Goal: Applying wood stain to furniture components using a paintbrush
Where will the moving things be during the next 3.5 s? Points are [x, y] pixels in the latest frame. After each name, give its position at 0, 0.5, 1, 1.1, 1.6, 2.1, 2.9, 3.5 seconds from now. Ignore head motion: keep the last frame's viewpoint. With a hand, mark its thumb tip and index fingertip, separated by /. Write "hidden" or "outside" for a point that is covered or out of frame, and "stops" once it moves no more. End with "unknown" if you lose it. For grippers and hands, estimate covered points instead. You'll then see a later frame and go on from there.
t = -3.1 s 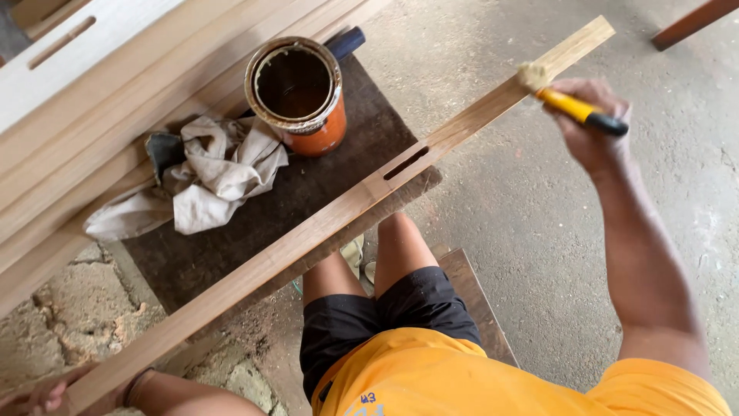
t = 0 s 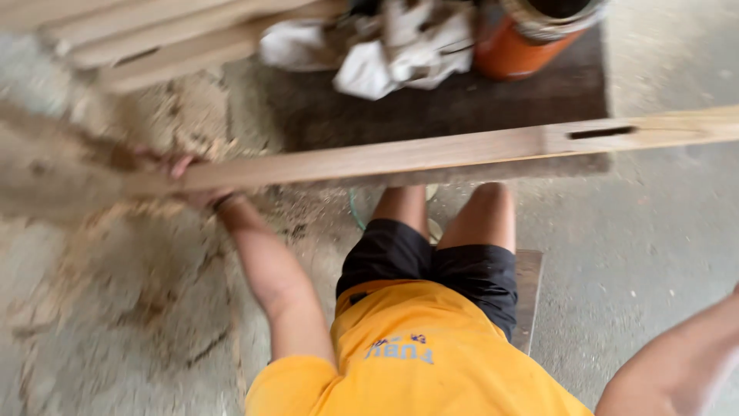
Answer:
long slotted wooden piece: [473, 149] [466, 127] [467, 124] [477, 126] [485, 123] [473, 145] [507, 152] [488, 107]
left hand: [150, 157]/[150, 131] [156, 181]/[156, 151] [137, 205]/[151, 171] [134, 209]/[150, 179] [132, 247]/[153, 214] [126, 235]/[146, 200] [76, 216]/[107, 172] [79, 130]/[98, 120]

